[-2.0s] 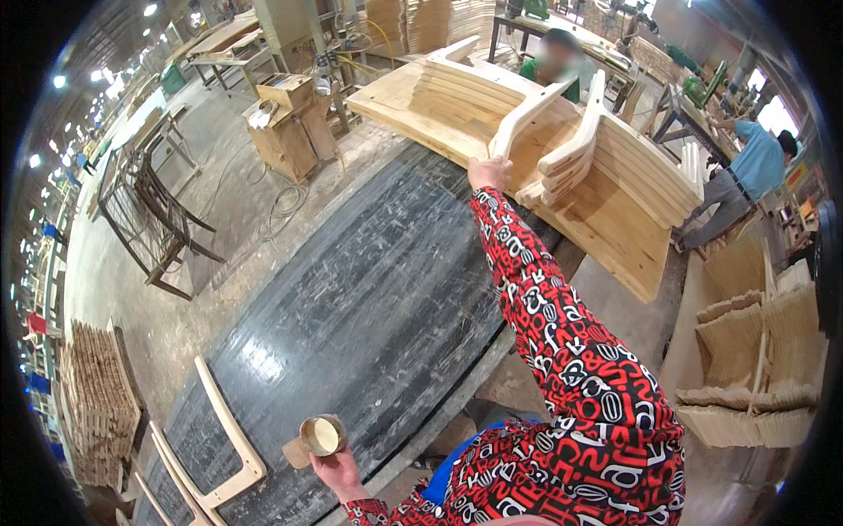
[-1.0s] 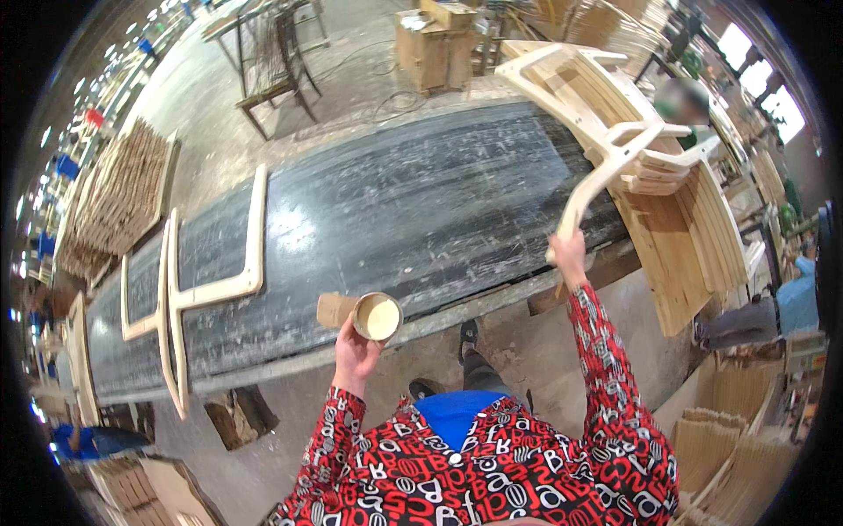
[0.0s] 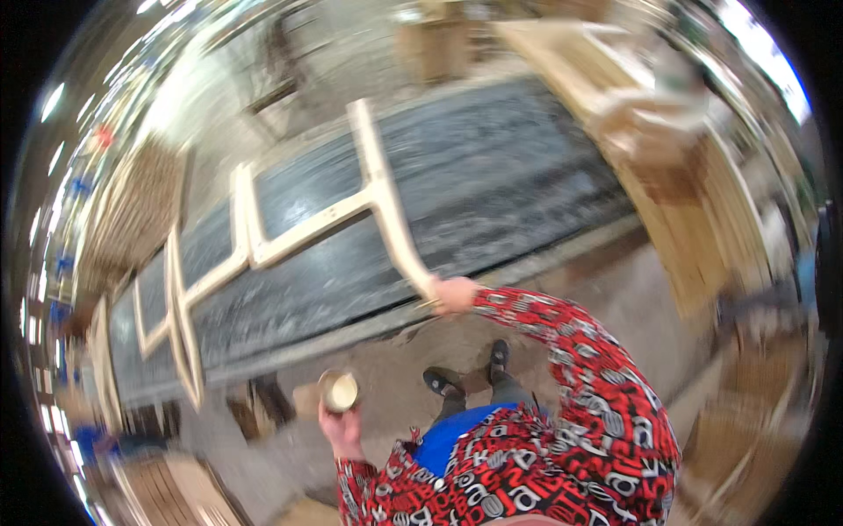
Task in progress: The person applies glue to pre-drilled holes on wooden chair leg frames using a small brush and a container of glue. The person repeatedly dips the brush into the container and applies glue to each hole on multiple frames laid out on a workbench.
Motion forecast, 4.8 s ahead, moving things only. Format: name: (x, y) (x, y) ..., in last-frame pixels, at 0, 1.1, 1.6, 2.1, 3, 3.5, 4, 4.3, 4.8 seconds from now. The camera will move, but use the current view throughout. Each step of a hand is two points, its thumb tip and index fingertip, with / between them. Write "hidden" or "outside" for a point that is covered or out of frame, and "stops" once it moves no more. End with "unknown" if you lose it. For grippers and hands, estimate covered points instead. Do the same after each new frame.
small glue cup with a flat brown tab: (337, 392) (398, 324) (367, 332) (308, 377) (316, 323) (274, 288) (240, 279) (244, 276) (245, 323)
thin wooden glue brush: (429, 304) (672, 192) (656, 340) (547, 324) (438, 163) (271, 243) (256, 251) (257, 243) (240, 243)
h-shaped pale wooden chair leg frame: (320, 224) (305, 233) stops
h-shaped pale wooden chair leg frame: hidden (698, 147) (670, 177) (518, 133) (467, 177) stops
left hand: (314, 402)/(323, 384) (374, 324)/(387, 306) (342, 329)/(359, 313) (286, 381)/(297, 365) (290, 329)/(304, 314) (254, 296)/(263, 286) (224, 288)/(231, 279) (230, 285)/(236, 275) (233, 331)/(239, 319)
right hand: (428, 317)/(429, 289) (666, 165)/(662, 166) (681, 302)/(667, 274) (560, 284)/(534, 242) (420, 166)/(418, 176) (264, 244)/(271, 249) (257, 242)/(258, 246) (257, 234)/(259, 240) (234, 245)/(241, 243)

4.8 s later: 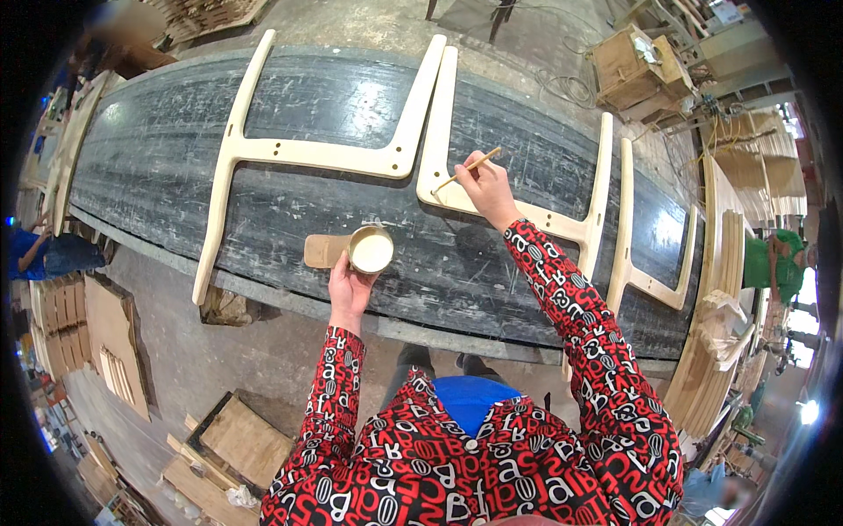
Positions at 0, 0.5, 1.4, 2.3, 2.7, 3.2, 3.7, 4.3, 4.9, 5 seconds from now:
small glue cup with a flat brown tab: (369, 250) (370, 249) (377, 257) (481, 232) (528, 227) (480, 235) (463, 246) (472, 249) (477, 254) (481, 253)
thin wooden glue brush: (468, 170) (464, 152) (454, 174) (553, 234) (583, 244) (584, 221) (578, 210) (570, 210) (567, 221) (572, 214)
left hand: (343, 251)/(358, 237) (343, 250)/(359, 237) (348, 258)/(364, 244) (458, 223)/(466, 214) (507, 219)/(516, 211) (462, 231)/(473, 221) (443, 244)/(456, 233) (450, 246)/(461, 236) (458, 249)/(468, 240) (461, 248)/(471, 239)
right hand: (457, 166)/(466, 168) (456, 152)/(464, 155) (443, 172)/(451, 173) (554, 222)/(549, 228) (587, 236)/(582, 240) (580, 217)/(584, 221) (573, 207)/(578, 212) (565, 209)/(569, 209) (561, 218)/(566, 221) (561, 217)/(566, 220)

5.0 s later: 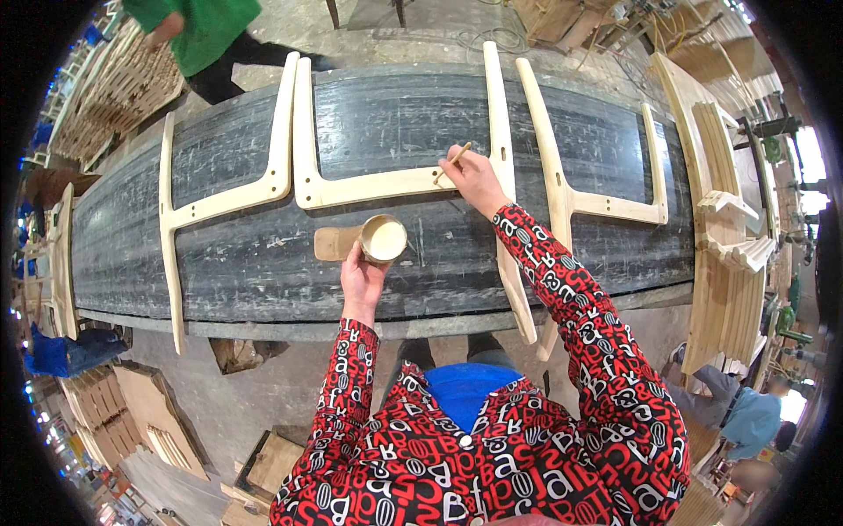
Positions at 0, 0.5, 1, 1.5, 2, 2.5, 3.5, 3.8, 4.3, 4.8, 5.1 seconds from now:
small glue cup with a flat brown tab: (381, 238) (430, 200) (476, 170) (456, 178) (421, 211) (427, 213) (478, 190) (518, 193) (537, 183) (500, 211) (491, 215)
thin wooden glue brush: (454, 159) (496, 172) (541, 174) (556, 142) (521, 137) (514, 135) (559, 161) (582, 185) (588, 188) (584, 167) (571, 166)
left hand: (355, 241)/(367, 228) (400, 197)/(411, 187) (450, 167)/(462, 160) (431, 177)/(444, 167) (396, 213)/(408, 199) (401, 214)/(414, 201) (453, 187)/(462, 179) (494, 188)/(503, 181) (513, 178)/(521, 172) (478, 211)/(488, 199) (468, 217)/(479, 205)
right hand: (442, 168)/(451, 169) (484, 169)/(487, 173) (543, 166)/(541, 171) (547, 138)/(548, 141) (511, 140)/(518, 140) (505, 139)/(512, 141) (545, 164)/(551, 166) (583, 176)/(580, 182) (596, 177)/(594, 186) (577, 167)/(583, 168) (565, 169)/(571, 169)

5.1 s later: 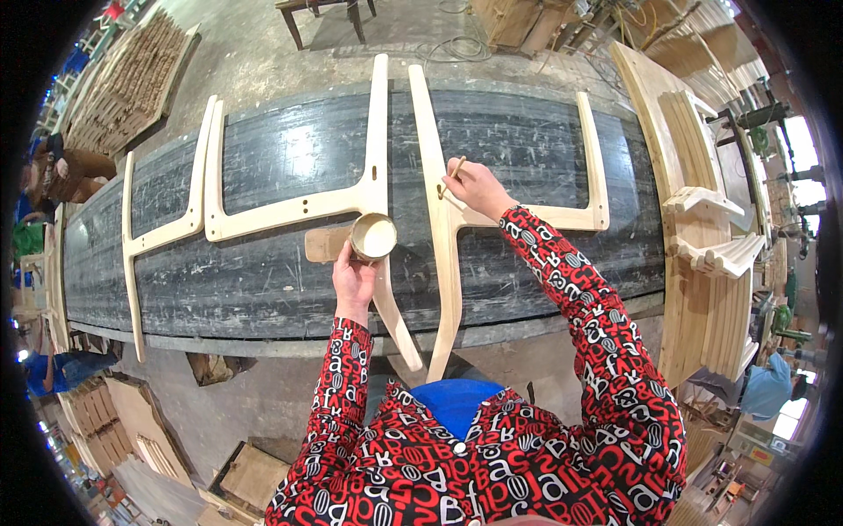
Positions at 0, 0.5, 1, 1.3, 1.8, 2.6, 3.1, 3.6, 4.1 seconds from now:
small glue cup with a flat brown tab: (371, 237) (373, 243) (373, 246) (380, 248) (416, 251) (470, 237) (456, 259) stops
thin wooden glue brush: (453, 174) (449, 168) (448, 168) (452, 181) (488, 237) (566, 200) (540, 197) (525, 199) (550, 211)
left hand: (345, 241)/(360, 228) (346, 248)/(360, 233) (346, 253)/(359, 239) (351, 252)/(366, 238) (387, 250)/(401, 240) (447, 240)/(457, 225) (434, 267)/(443, 252) (432, 270)/(441, 254) (438, 269)/(448, 252)
right hand: (444, 178)/(454, 177) (439, 174)/(445, 170) (436, 177)/(448, 175) (450, 189)/(452, 188) (488, 230)/(485, 236) (560, 195)/(563, 200) (531, 198)/(537, 197) (517, 201)/(525, 197) (548, 205)/(547, 209)

